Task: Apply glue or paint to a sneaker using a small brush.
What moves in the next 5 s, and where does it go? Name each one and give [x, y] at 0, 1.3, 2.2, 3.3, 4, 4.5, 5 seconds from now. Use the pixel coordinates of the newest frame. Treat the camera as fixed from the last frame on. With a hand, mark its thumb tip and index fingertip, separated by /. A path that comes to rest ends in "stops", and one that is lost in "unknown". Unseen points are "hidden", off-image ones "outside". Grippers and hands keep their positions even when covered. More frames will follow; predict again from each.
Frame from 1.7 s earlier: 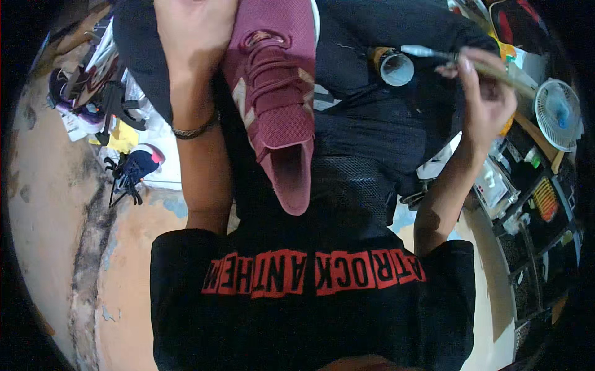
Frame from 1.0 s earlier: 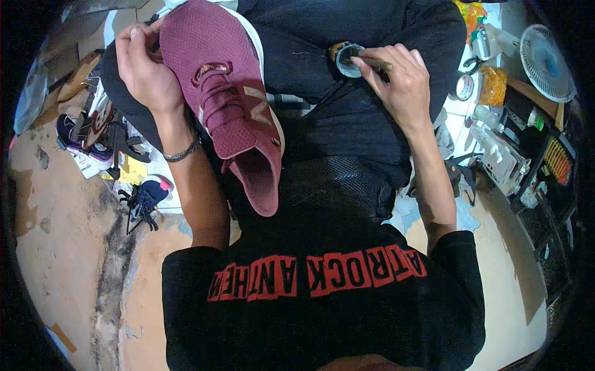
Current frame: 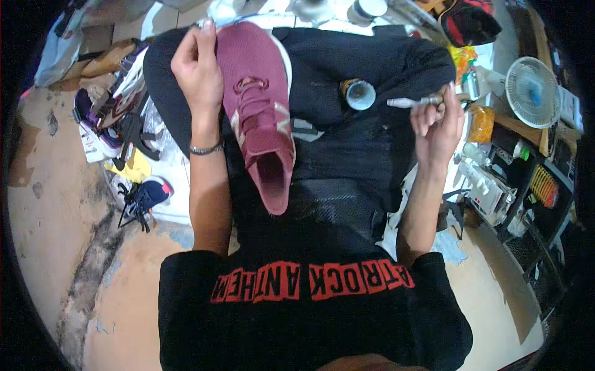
wooden-handled glue applicator: [423, 101] [313, 26] [316, 20] [303, 13] [306, 18] [302, 12] [313, 14]
left hand: [208, 24]/[218, 43] [259, 39]/[255, 23] [257, 42]/[254, 28] stops
right hand: [452, 86]/[438, 108] [301, 23]/[306, 17] [298, 18]/[301, 17] [285, 12]/[285, 11] [291, 17]/[290, 17] [282, 13]/[282, 14] [293, 13]/[294, 13]

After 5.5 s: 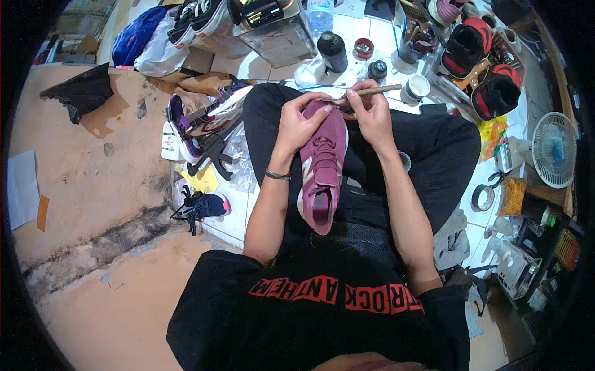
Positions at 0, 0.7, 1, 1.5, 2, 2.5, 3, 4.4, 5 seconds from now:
maroon sneaker: [324, 160] [322, 152] [320, 152] [316, 161] [317, 164] [317, 164] [315, 166] [311, 169] [311, 163]
wooden-handled glue applicator: [363, 93] [362, 91] [359, 89] [367, 97] [352, 96] [369, 96] [430, 163] [430, 168] [363, 104]
left hand: [329, 109]/[328, 100] [327, 106]/[326, 97] [326, 107]/[323, 98] [323, 109]/[323, 99] [325, 111]/[324, 100] [326, 108]/[325, 99] [301, 90]/[314, 93] [296, 104]/[286, 102] [321, 114]/[304, 96]
right hand: [351, 91]/[350, 91] [348, 90]/[349, 89] [347, 88]/[348, 87] [353, 95]/[353, 94] [341, 97]/[342, 94] [361, 92]/[359, 92] [424, 158]/[426, 156] [431, 159]/[433, 164] [356, 100]/[362, 96]

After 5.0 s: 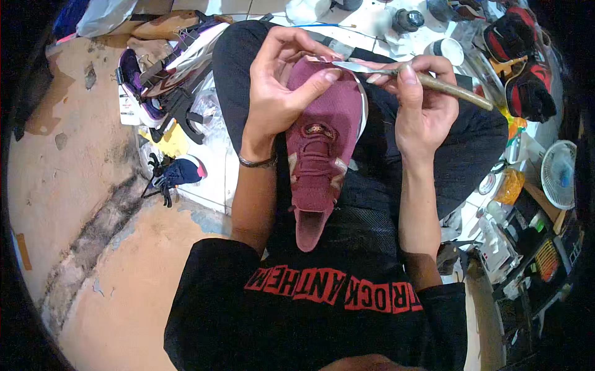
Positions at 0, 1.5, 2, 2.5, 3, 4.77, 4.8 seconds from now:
maroon sneaker: [319, 147] [329, 144] [328, 141] [327, 142] [330, 141] [327, 192] [327, 192]
wooden-handled glue applicator: [409, 76] [408, 68] [398, 64] [397, 57] [398, 67] [435, 241] [434, 242]
left hand: [336, 74]/[313, 44] [344, 71]/[340, 54] [348, 71]/[340, 53] [348, 70]/[340, 52] [349, 72]/[342, 51] [381, 205]/[380, 195] [379, 208]/[379, 197]
right hand: [402, 70]/[407, 63] [381, 60]/[385, 59] [391, 56]/[390, 54] [381, 50]/[381, 50] [387, 61]/[389, 57] [419, 237]/[420, 228] [419, 237]/[419, 227]

